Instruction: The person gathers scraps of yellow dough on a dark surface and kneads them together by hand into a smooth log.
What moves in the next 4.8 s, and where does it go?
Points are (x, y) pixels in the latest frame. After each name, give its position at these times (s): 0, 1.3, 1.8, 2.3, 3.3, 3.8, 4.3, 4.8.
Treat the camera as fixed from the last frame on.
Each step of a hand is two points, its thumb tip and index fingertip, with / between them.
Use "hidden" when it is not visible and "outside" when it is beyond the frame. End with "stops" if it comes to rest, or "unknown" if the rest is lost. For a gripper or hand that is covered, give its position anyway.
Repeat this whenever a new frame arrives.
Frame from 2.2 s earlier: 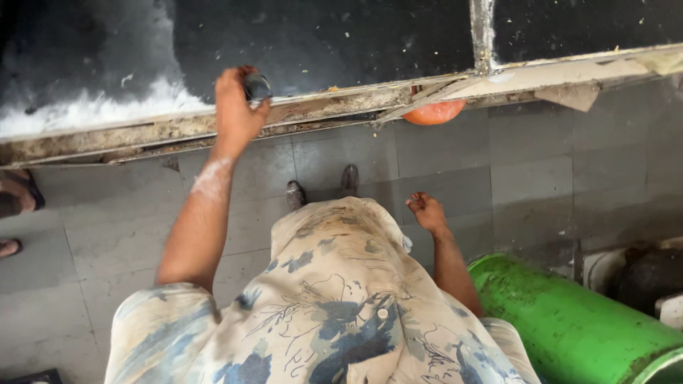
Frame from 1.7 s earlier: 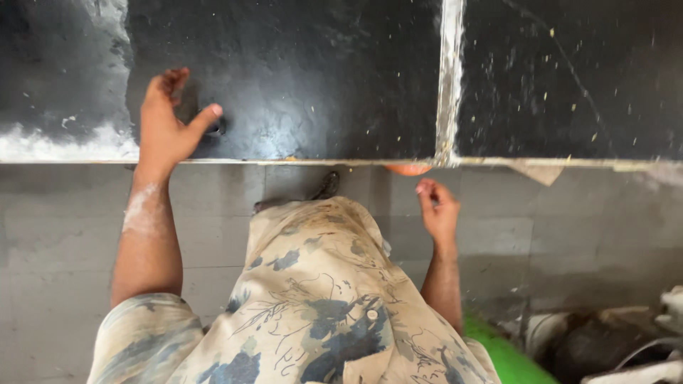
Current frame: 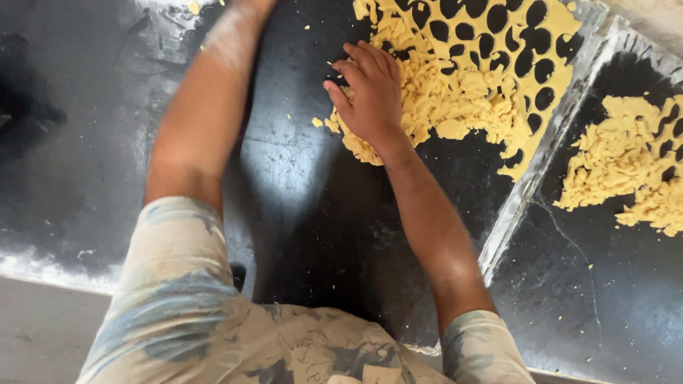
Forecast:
yellow dough: (443, 91) (408, 88) (423, 143) (465, 139) (421, 172) (422, 170) (450, 166) (451, 173)
right hand: (328, 87)/(337, 69) outside (442, 129)/(446, 116) (482, 186)/(484, 175) (523, 92)/(513, 91) (488, 95)/(483, 91) (557, 123)/(542, 111) (561, 189)/(545, 168)

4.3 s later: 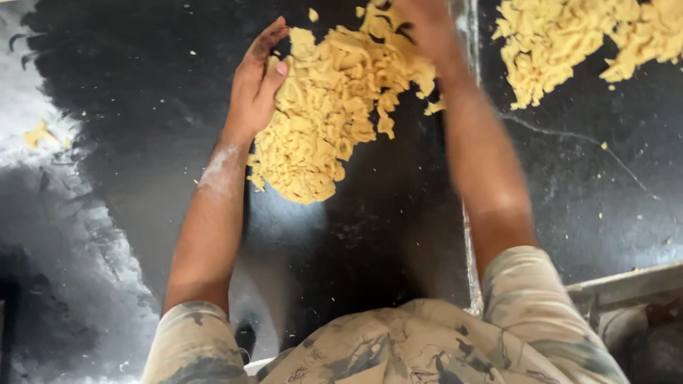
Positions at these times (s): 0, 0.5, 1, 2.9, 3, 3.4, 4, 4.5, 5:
yellow dough: (326, 107) (337, 116) (338, 124) (319, 122) (319, 128) (323, 128) (329, 125) (324, 142) (324, 142)
left hand: (285, 60)/(283, 28) (284, 63)/(292, 39) (320, 56)/(320, 37) unknown
right hand: (386, 18)/(373, 15) (422, 74)/(407, 63) (359, 45)/(346, 41) (317, 108)/(326, 92) (313, 135)/(318, 95) (321, 158)/(332, 114) (339, 160)/(341, 115) (418, 131)/(400, 124) (389, 165)/(377, 161)

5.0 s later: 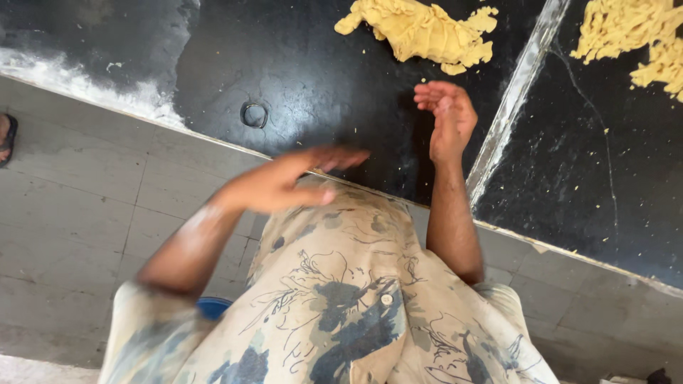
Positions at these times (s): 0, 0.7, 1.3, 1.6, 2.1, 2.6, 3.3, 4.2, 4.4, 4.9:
left hand: (316, 191)/(349, 156) (258, 236)/(262, 201) (245, 225)/(253, 198) (238, 253)/(254, 237) (256, 210)/(277, 182) (237, 238)/(243, 223) (103, 18)/outside (328, 35)/(345, 39) (373, 49)/(384, 49) (429, 79)/(437, 68)
right hand: (445, 96)/(434, 85) (404, 119)/(405, 105) (388, 119)/(386, 108) (387, 121)/(386, 109) (393, 120)/(394, 108) (399, 124)/(401, 112) (438, 50)/(446, 30) (495, 111)/(511, 97) (575, 110)/(598, 97) outside

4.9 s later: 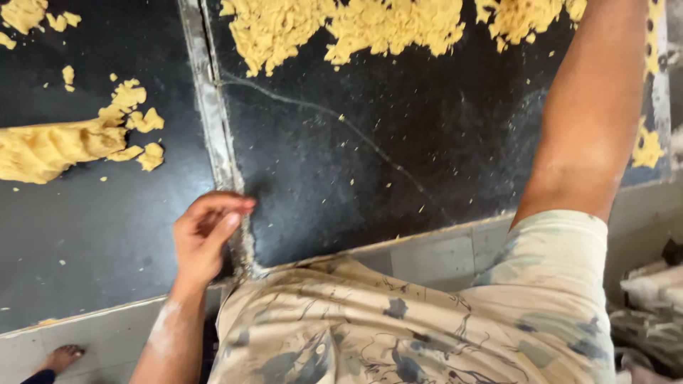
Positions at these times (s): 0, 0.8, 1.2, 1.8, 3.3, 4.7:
pink cloth: hidden hidden outside (255, 193) (212, 279) (211, 202)
left hand: (237, 218)/(239, 204) (206, 216)/(207, 202) (238, 208)/(242, 192) (261, 226)/(285, 196) (169, 210)/(206, 160) (254, 224)/(172, 180)
right hand: (520, 6)/outside outside outside (270, 194)/(247, 165) (221, 289)/(199, 283) (208, 207)/(190, 194)

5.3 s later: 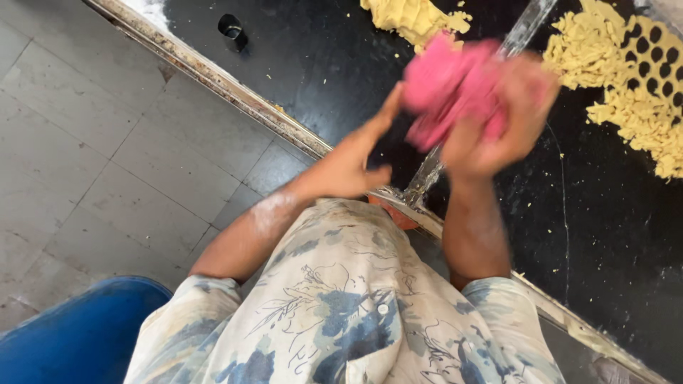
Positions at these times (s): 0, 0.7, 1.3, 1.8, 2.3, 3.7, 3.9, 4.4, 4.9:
yellow dough: (411, 16) (411, 16) (411, 16) outside outside (388, 7) outside outside outside
pink cloth: (459, 91) (593, 172) hidden hidden hidden hidden hidden hidden hidden
left hand: (385, 169)/(398, 90) (361, 129)/(371, 119) (341, 45)/(353, 56) outside (381, 44)/outside (376, 66)/(374, 4) (406, 43)/outside outside outside
right hand: (459, 103)/(476, 85) (634, 191)/(630, 164) (668, 38)/outside outside (343, 28)/outside (349, 60)/(379, 20) (362, 36)/(393, 5) outside outside

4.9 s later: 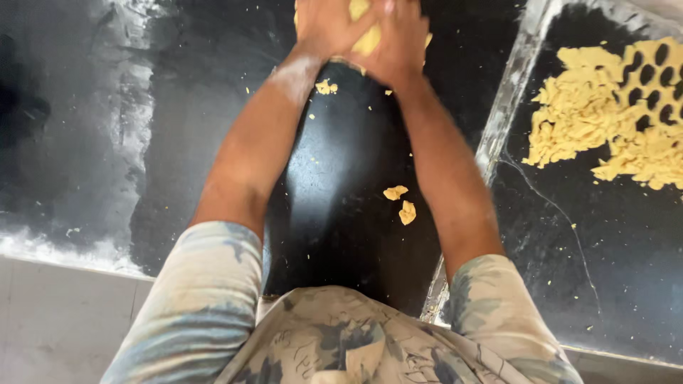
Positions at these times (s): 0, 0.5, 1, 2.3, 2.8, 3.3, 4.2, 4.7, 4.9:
yellow dough: (363, 30) (326, 199) (341, 205) (404, 55) (364, 25) outside (342, 153) (354, 188) (355, 183)
left hand: (387, 18)/(360, 6) (340, 235)/(324, 184) (335, 187)/(337, 170) (429, 53)/(409, 31) unknown
right hand: (339, 48)/outside (314, 225)/(327, 196) (339, 215)/(354, 176) (382, 75)/(408, 31) unknown

